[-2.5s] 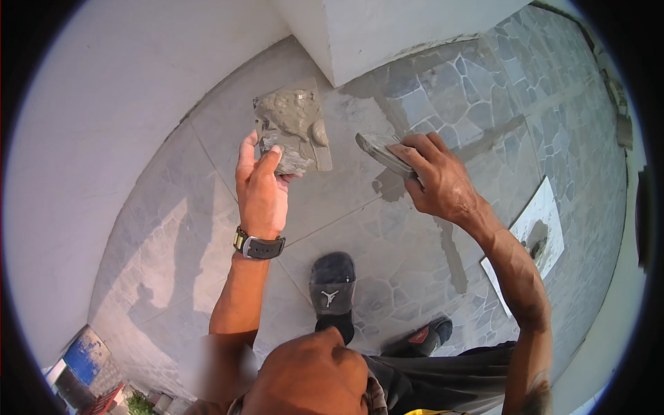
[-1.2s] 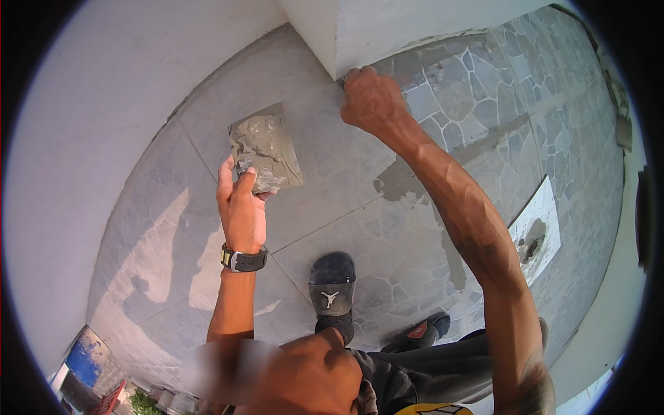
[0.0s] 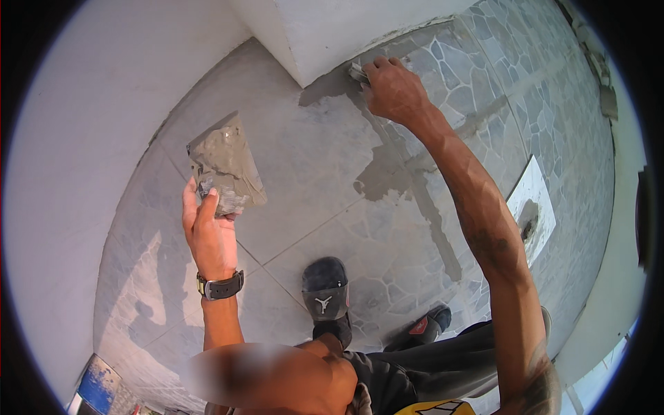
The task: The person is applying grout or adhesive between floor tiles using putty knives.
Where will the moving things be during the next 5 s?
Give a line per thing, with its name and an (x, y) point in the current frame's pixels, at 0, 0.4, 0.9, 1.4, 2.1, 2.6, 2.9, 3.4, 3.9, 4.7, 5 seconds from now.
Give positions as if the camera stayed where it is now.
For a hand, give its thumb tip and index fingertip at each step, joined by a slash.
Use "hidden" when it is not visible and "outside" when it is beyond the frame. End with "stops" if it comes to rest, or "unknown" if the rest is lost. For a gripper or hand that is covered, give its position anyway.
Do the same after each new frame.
wide metal putty knife: (226, 166) (231, 158) (260, 144) (280, 136) (293, 109) (337, 99) (368, 140) (389, 279) (435, 352) (487, 348) (459, 362)
dark rubber grout spreader: (359, 73) (364, 64) (337, 89) (466, 59) (451, 19) (368, 68) (448, 100) (544, 133) (494, 232) (565, 290) (552, 321)
left hand: (211, 190)/(200, 170) (217, 184)/(208, 161) (243, 168)/(227, 149) (267, 160)/(244, 142) (284, 124)/(265, 110) (333, 112)/(307, 96) (368, 161)/(333, 138) (399, 317)/(359, 290) (438, 383)/(410, 364) (476, 374)/(467, 352) (444, 386)/(433, 363)
right hand: (369, 87)/(371, 78) (374, 83)/(374, 72) (352, 99)/(355, 92) (467, 57)/(470, 60) (449, 24)/(456, 24) (375, 83)/(380, 78) (458, 107)/(452, 101) (545, 132)/(547, 128) (494, 242)/(498, 230) (574, 301)/(567, 276) (553, 334)/(558, 308)

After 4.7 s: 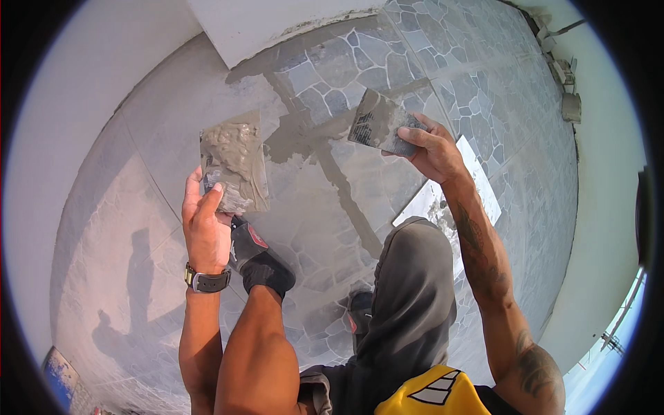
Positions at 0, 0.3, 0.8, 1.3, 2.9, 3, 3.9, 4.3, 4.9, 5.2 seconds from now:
wide metal putty knife: (234, 163) (197, 169) (169, 193) (151, 225) (172, 110) (175, 109) (185, 121) (199, 121) (253, 96) (257, 102)
dark rubber grout spreader: (385, 124) (313, 115) (256, 139) (217, 192) (222, 153) (224, 153) (224, 149) (237, 137) (299, 120) (315, 113)
left hand: (214, 185)/(207, 160) (179, 192)/(177, 168) (156, 214)/(153, 195) (143, 241)/(141, 223) (166, 168)/(138, 150) (167, 167)/(140, 150) (174, 176)/(154, 158) (191, 180)/(175, 155) (218, 154)/(229, 121) (224, 155)/(237, 128)
right hand: (404, 128)/(389, 114) (324, 131)/(325, 105) (267, 153)/(263, 144) (215, 193)/(221, 183) (245, 143)/(233, 152) (247, 142)/(235, 151) (246, 139)/(235, 146) (263, 127)/(249, 131) (324, 108)/(297, 103) (343, 105)/(308, 97)

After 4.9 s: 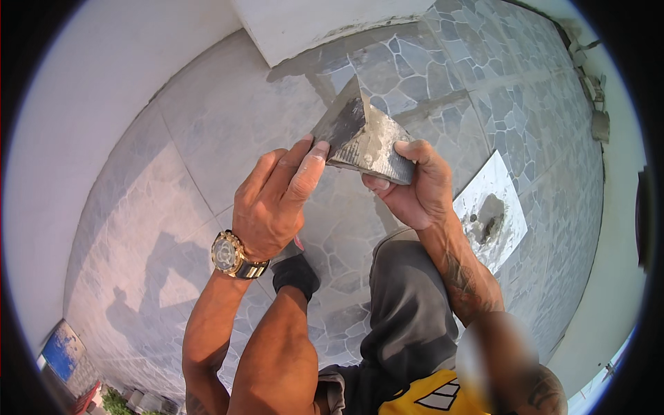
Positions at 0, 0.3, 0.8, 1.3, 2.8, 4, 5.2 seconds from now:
wide metal putty knife: (340, 121) (346, 129) (279, 146) (240, 148) (184, 116) (227, 153) (214, 114)
dark rubber grout spreader: (377, 147) (393, 144) (377, 125) (279, 158) (274, 172) (311, 124) (258, 121)
left hand: (296, 170)/(322, 147) (304, 172)/(332, 156) (253, 184)/(242, 149) (222, 178)/(227, 146) (180, 188)/(147, 167) (204, 201)/(170, 195) (194, 187)/(173, 149)
right hand: (403, 142)/(374, 129) (420, 142)/(386, 127) (417, 134)/(385, 114) (321, 191)/(280, 155) (307, 173)/(292, 165) (359, 126)/(307, 105) (287, 128)/(274, 113)

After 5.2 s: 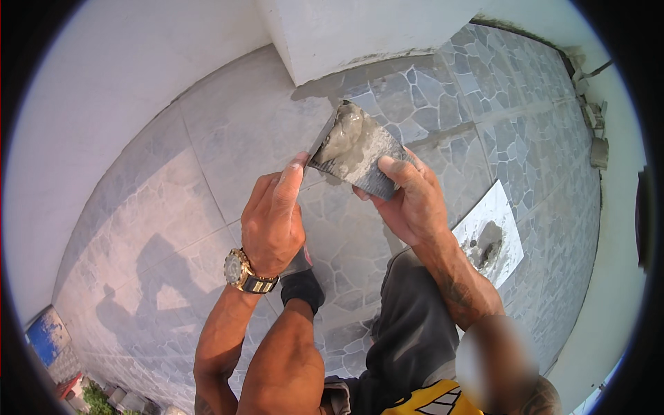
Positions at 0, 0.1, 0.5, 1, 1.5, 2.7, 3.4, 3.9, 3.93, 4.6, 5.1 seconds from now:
wide metal putty knife: (324, 137) (320, 138) (309, 137) (285, 180) (279, 184) outside (72, 194) (88, 123) (90, 117) (145, 81) (143, 82)
dark rubber grout spreader: (360, 150) (357, 152) (351, 154) (349, 147) (323, 186) outside (91, 125) (134, 89) (141, 85) (199, 64) (171, 61)
left hand: (284, 192)/(297, 157) (283, 191)/(294, 157) (274, 192)/(291, 157) (263, 199)/(267, 172) (266, 211)/(268, 179) outside (64, 203)/(71, 188) (78, 125)/(89, 119) (80, 119)/(91, 114) (136, 80)/(143, 81) (133, 85)/(140, 83)
right hand: (386, 160)/(368, 146) (383, 160)/(364, 145) (383, 158)/(359, 146) (358, 180)/(360, 143) (356, 210)/(334, 191) outside (89, 138)/(89, 121) (129, 97)/(137, 85) (136, 92)/(143, 81) (201, 63)/(203, 62) (174, 62)/(172, 56)

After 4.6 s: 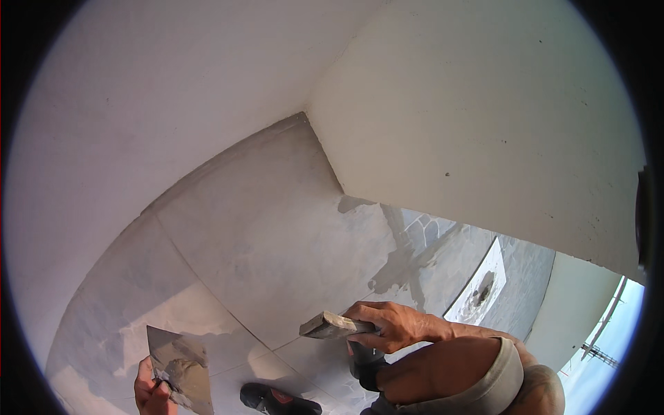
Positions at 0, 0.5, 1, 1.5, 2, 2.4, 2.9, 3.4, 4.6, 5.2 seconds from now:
wide metal putty knife: (181, 368) (167, 360) outside outside outside outside outside outside outside outside
dark rubber grout spreader: (335, 327) (277, 363) outside outside outside outside outside (245, 409) (238, 396) outside
left hand: (168, 389)/(164, 357) (157, 384)/(147, 348) outside outside outside outside outside outside outside outside
right hand: (358, 338)/(342, 317) (306, 375)/(284, 364) outside outside outside outside outside outside/(256, 410) (267, 403)/(261, 399) outside

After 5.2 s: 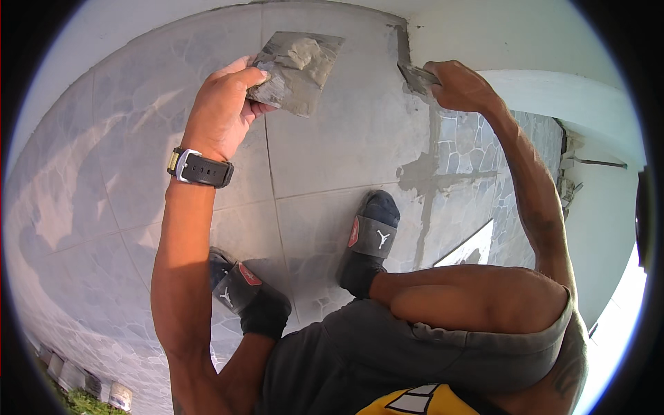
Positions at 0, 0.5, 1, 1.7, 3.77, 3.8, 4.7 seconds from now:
wide metal putty knife: (295, 72) (353, 50) (367, 28) (355, 59) (307, 67) (305, 68) (372, 34)
dark rubber grout spreader: (418, 78) (434, 52) (458, 62) (412, 60) (388, 92) (391, 105) (423, 63)
left hand: (269, 69)/(284, 62) (326, 54)/(335, 45) (348, 31)/(350, 22) (340, 51)/(339, 49) (281, 62)/(292, 54) (282, 63)/(289, 55) (357, 35)/(360, 28)
right hand: (441, 90)/(434, 82) (444, 73)/(439, 43) (471, 84)/(464, 59) (427, 72)/(419, 54) (413, 109)/(409, 106) (417, 113)/(413, 109) (446, 86)/(435, 55)

